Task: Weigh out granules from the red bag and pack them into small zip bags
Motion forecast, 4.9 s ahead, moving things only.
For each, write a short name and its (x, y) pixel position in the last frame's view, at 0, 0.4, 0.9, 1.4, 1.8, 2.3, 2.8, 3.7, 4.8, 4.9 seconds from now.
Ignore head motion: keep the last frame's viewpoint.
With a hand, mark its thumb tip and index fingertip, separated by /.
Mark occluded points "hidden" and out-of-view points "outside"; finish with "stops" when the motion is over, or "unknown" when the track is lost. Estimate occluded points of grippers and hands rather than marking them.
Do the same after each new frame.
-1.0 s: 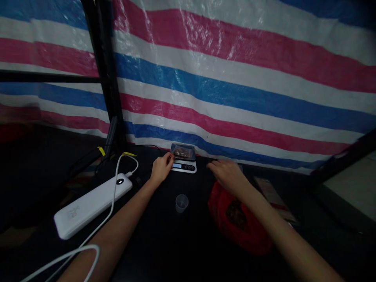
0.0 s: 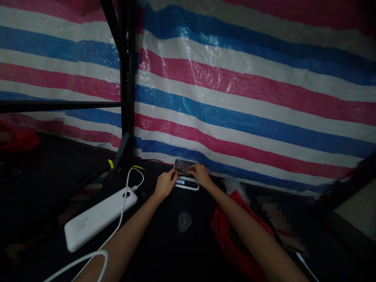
right hand: (190, 171)/(189, 169) (189, 171)/(188, 169) (188, 172)/(187, 170) (188, 171)/(186, 170) (188, 172)/(186, 171) (188, 172)/(187, 171) (191, 171)/(188, 170) (200, 172)/(196, 171) (236, 213)/(232, 213) (226, 199)/(223, 198)

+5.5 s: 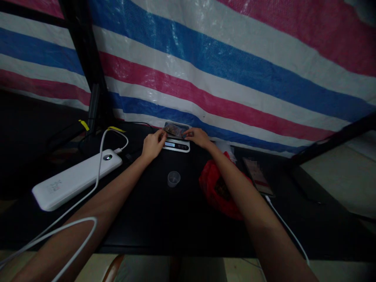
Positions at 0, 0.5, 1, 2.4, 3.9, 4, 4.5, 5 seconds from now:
right hand: (186, 137)/(184, 133) (183, 135)/(182, 132) (210, 146)/(207, 145) (185, 137)/(181, 134) (185, 135)/(178, 131) (183, 135)/(177, 131) (178, 134)/(178, 134) (179, 135)/(178, 134)

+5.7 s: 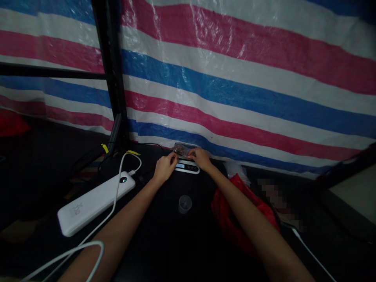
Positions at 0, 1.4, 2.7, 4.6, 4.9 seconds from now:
smartphone with charging cable: (278, 203) (281, 200) (315, 214) (314, 213) (312, 210)
right hand: (189, 156)/(188, 156) (277, 201)/(291, 192) (314, 204)/(327, 196) (349, 217)/(340, 205) (320, 229)/(342, 213)

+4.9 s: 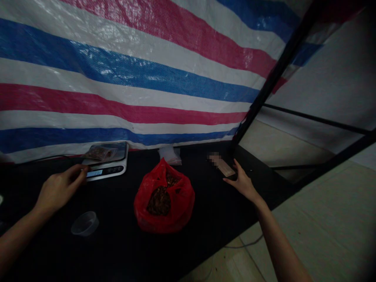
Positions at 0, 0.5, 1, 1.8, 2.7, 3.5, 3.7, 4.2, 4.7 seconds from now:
smartphone with charging cable: (222, 165) (210, 195) (209, 197) (210, 196) (225, 160) stops
right hand: (225, 178)/(235, 160) (212, 217)/(220, 187) (231, 192)/(220, 191) (217, 221)/(232, 192) (237, 158)/(238, 155) (238, 154)/(237, 153) stops

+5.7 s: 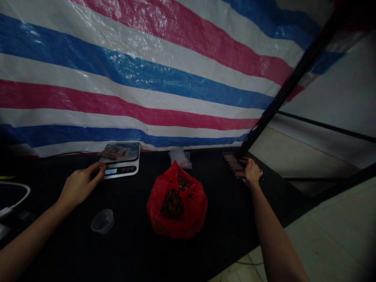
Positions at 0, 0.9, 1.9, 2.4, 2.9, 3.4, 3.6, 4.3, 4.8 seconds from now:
smartphone with charging cable: (235, 165) (235, 165) (235, 165) (235, 165) (234, 164) (235, 166) (235, 166) (230, 182) (230, 184)
right hand: (249, 160)/(244, 158) (249, 160)/(246, 158) (247, 160)/(245, 157) (249, 160)/(249, 158) (240, 154)/(238, 152) (245, 153)/(238, 158) (245, 156)/(244, 155) (237, 176)/(242, 163) (253, 176)/(238, 173)

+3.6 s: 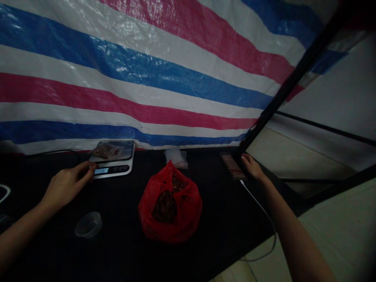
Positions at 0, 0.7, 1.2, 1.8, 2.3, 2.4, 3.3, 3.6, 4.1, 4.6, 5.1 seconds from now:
smartphone with charging cable: (232, 166) (226, 183) stops
right hand: (243, 157)/(241, 155) (233, 177)/(239, 164) (249, 178)/(235, 174) (248, 177)/(240, 172) (247, 177)/(237, 174) (246, 177)/(235, 177) (248, 176)/(238, 172) (247, 176)/(238, 171) (242, 177)/(236, 173) stops

